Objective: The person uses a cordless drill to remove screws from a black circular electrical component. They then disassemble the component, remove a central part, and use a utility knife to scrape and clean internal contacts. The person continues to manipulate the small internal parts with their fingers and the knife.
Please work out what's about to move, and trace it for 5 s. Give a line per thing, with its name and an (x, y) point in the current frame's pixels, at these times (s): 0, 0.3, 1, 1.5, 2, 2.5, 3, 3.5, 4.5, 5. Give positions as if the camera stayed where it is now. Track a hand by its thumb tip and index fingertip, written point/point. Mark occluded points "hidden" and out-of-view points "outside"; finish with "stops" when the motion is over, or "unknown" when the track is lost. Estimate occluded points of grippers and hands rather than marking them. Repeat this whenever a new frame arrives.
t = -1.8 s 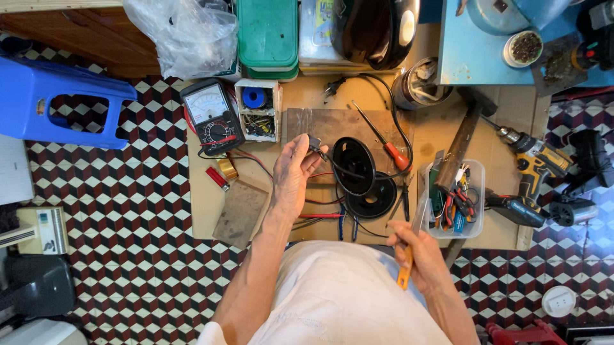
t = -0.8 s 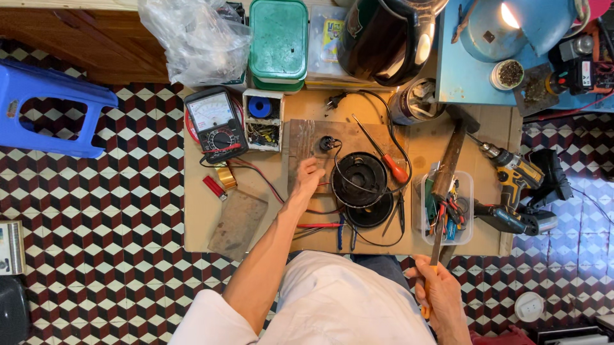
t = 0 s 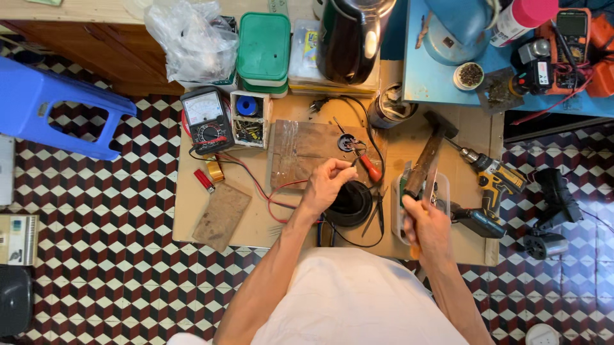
small round black connector with wires: (346, 143) (385, 154) (390, 133) (382, 124) (378, 126) (373, 128) (375, 133) (371, 141) (366, 146) (357, 159)
black round kettle base with cord: (349, 201) (387, 210) (388, 195) (383, 191) (378, 191) (376, 190) (376, 191) (375, 189) stops
metal file with orange handle: (423, 203) (430, 162) (432, 145) (424, 136) (421, 138) (417, 139) (415, 139) (407, 143) (401, 146) (391, 152)
left hand: (351, 170)/(351, 168) (390, 187)/(385, 182) (386, 139)/(392, 137) (374, 127)/(380, 123) (385, 135)/(373, 125) (381, 138)/(368, 127) (366, 130)/(371, 130) (360, 134)/(366, 141) (355, 142)/(355, 143) (347, 150)/(358, 150)
right hand: (406, 198)/(404, 210) (412, 155)/(402, 164) (410, 145)/(404, 146) (405, 133)/(398, 137) (403, 134)/(396, 142) (398, 135)/(392, 142) (397, 137)/(391, 142) (388, 141)/(385, 142) (385, 146)/(379, 146) (375, 155)/(370, 158)

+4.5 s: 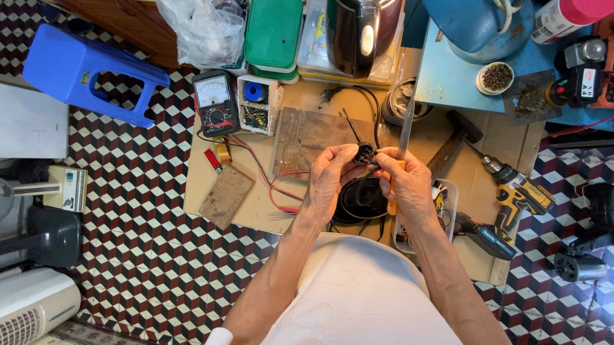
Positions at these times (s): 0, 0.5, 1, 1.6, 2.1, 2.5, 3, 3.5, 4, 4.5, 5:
small round black connector with wires: (364, 153) (353, 165) (345, 166) (345, 167) (347, 166) (346, 166) (349, 169) (348, 170) (349, 170) (357, 172) (355, 169)
metal file with orange handle: (401, 157) (391, 162) (388, 163) (387, 161) (388, 161) (384, 160) (382, 160) (385, 160) (382, 167) (383, 169) (394, 162)
left hand: (351, 149)/(354, 148) (342, 156)/(355, 156) (333, 154)/(344, 157) (332, 155)/(344, 155) (335, 155)/(345, 155) (331, 156)/(345, 155) (340, 159)/(347, 156) (334, 158)/(346, 160) (339, 159)/(346, 161) (350, 161)/(356, 159) (341, 160)/(354, 157)
right hand: (383, 155)/(378, 155) (372, 164)/(369, 166) (373, 167)/(370, 168) (369, 166)/(368, 173) (368, 165)/(367, 166) (370, 167)/(366, 166) (362, 165)/(361, 165) (367, 166)/(363, 167) (362, 174)/(361, 165) (368, 171)/(372, 165) (374, 167)/(374, 168)

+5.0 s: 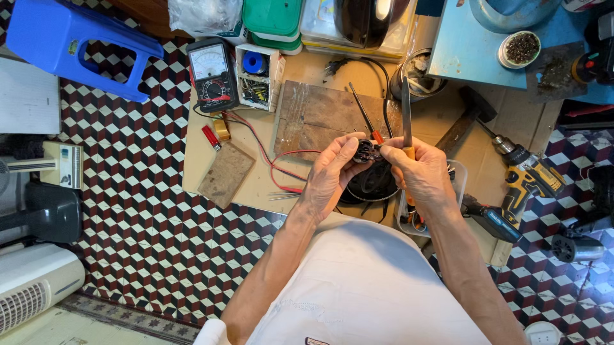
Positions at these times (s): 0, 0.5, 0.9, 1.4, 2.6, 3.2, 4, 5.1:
small round black connector with wires: (365, 150) (364, 152) (364, 151) (369, 139) (321, 154) (329, 157) (352, 150) (362, 162)
metal file with orange handle: (408, 144) (401, 144) (401, 145) (411, 143) (490, 178) (484, 186) (468, 207) (468, 207)
green utility knife: hidden hidden hidden hidden (410, 196) (410, 196) (410, 245) (393, 208)
hammer with wooden handle: (457, 134) (457, 134) (457, 134) (457, 134) (457, 134) (458, 135) (468, 154) (468, 154)
left hand: (350, 141)/(363, 137) (358, 146)/(366, 136) (357, 144)/(367, 136) (366, 133)/(371, 126) (328, 149)/(328, 141) (330, 155)/(339, 141) (353, 155)/(359, 137) (363, 166)/(367, 146)
right hand: (385, 149)/(384, 150) (384, 152)/(379, 153) (386, 148)/(380, 151) (384, 152)/(389, 136) (466, 181)/(468, 174) (410, 156)/(420, 148) (412, 213)/(405, 202) (384, 185)/(387, 155)

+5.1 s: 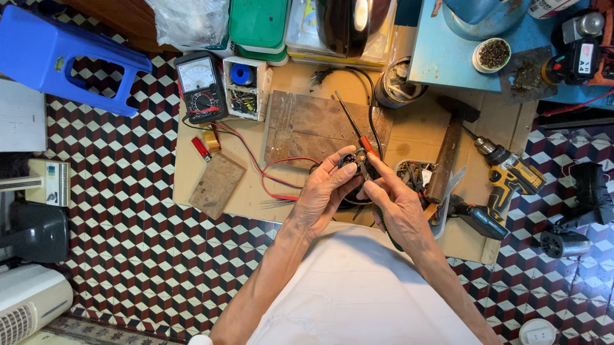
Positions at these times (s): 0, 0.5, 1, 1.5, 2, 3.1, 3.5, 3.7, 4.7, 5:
small round black connector with wires: (348, 164) (352, 164) (357, 165) (359, 167) (352, 180) (363, 181) (363, 193) (358, 188) (350, 165) (354, 159)
black round kettle base with cord: (359, 189) (360, 190) (360, 191) (361, 192) (369, 185) (358, 176) (362, 178) (365, 179) (366, 187) (363, 188)
green utility knife: (381, 208) (380, 201) (380, 200) (381, 198) (424, 208) (401, 195) (411, 196) (408, 216) (402, 208) (399, 211)
left hand: (349, 168)/(352, 149) (354, 171)/(355, 152) (360, 171)/(357, 151) (365, 174)/(361, 154) (350, 178)/(359, 165) (370, 188)/(365, 171) (369, 198)/(364, 181) (357, 192)/(359, 179) (352, 175)/(350, 150) (367, 174)/(349, 143)
right hand: (370, 186)/(371, 157) (370, 184)/(372, 157) (369, 180)/(371, 155) (370, 181)/(374, 157) (428, 167)/(427, 147) (384, 174)/(381, 170) (394, 174)/(392, 171) (398, 174)/(391, 175) stops

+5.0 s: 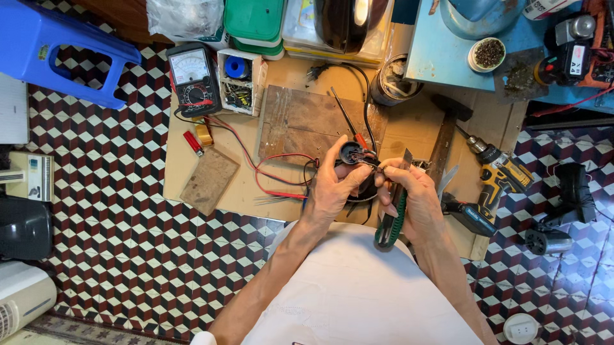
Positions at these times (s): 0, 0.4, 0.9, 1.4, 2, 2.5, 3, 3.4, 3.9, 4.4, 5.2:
small round black connector with wires: (351, 154) (355, 161) (352, 162) (349, 162) (351, 165) (348, 166) (344, 163) (347, 159) (359, 164) (343, 150) (372, 97)
black round kettle base with cord: (360, 184) (360, 183) (361, 184) (363, 183) (360, 182) (360, 182) (361, 181) (361, 182) (364, 179) (360, 177) (348, 174)
green utility knife: (394, 207) (394, 207) (392, 206) (399, 208) (379, 211) (378, 212) (381, 219) (380, 218) (415, 212) (402, 206) (381, 143)
left hand: (364, 170)/(345, 139) (368, 182)/(345, 146) (364, 178)/(347, 165) (362, 177)/(360, 170) (362, 176)/(361, 173) (359, 178)/(358, 175) (359, 180)/(356, 175) (361, 181)/(358, 175) (368, 192)/(365, 185) (353, 177)/(351, 170) (349, 109)/(351, 98)
right hand: (391, 170)/(384, 170) (391, 168)/(383, 175) (389, 169)/(384, 170) (401, 167)/(385, 158) (369, 199)/(372, 168) (371, 197)/(370, 172) (372, 198)/(369, 171) (373, 197)/(371, 172) (414, 181)/(409, 162) (390, 165)/(381, 169) (378, 103)/(374, 110)

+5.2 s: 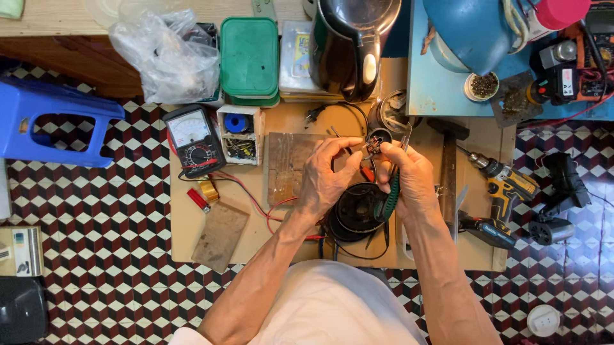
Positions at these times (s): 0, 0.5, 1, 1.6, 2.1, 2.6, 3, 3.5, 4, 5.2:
small round black connector with wires: (379, 140) (383, 120) (383, 118) (388, 124) (389, 125) (389, 123) (392, 122) (395, 121) (398, 123) (398, 133)
green utility knife: (394, 182) (395, 159) (406, 170) (393, 178) (398, 178) (397, 179) (402, 176) (408, 172) stops
left hand: (359, 155)/(359, 144) (362, 128)/(364, 124) (368, 128)/(365, 124) (369, 134)/(368, 129) (372, 135)/(370, 131) (372, 135)/(370, 130) (372, 137)/(373, 129) (378, 139)/(377, 132) (381, 137)/(377, 134) (382, 135)/(379, 131)
right hand: (386, 144)/(382, 150) (388, 127)/(387, 125) (403, 130)/(403, 114) (382, 139)/(386, 113) (387, 139)/(386, 116) (383, 143)/(389, 114) (392, 136)/(387, 116) (404, 127)/(394, 133) (405, 131)/(397, 136) (397, 132)/(389, 126)

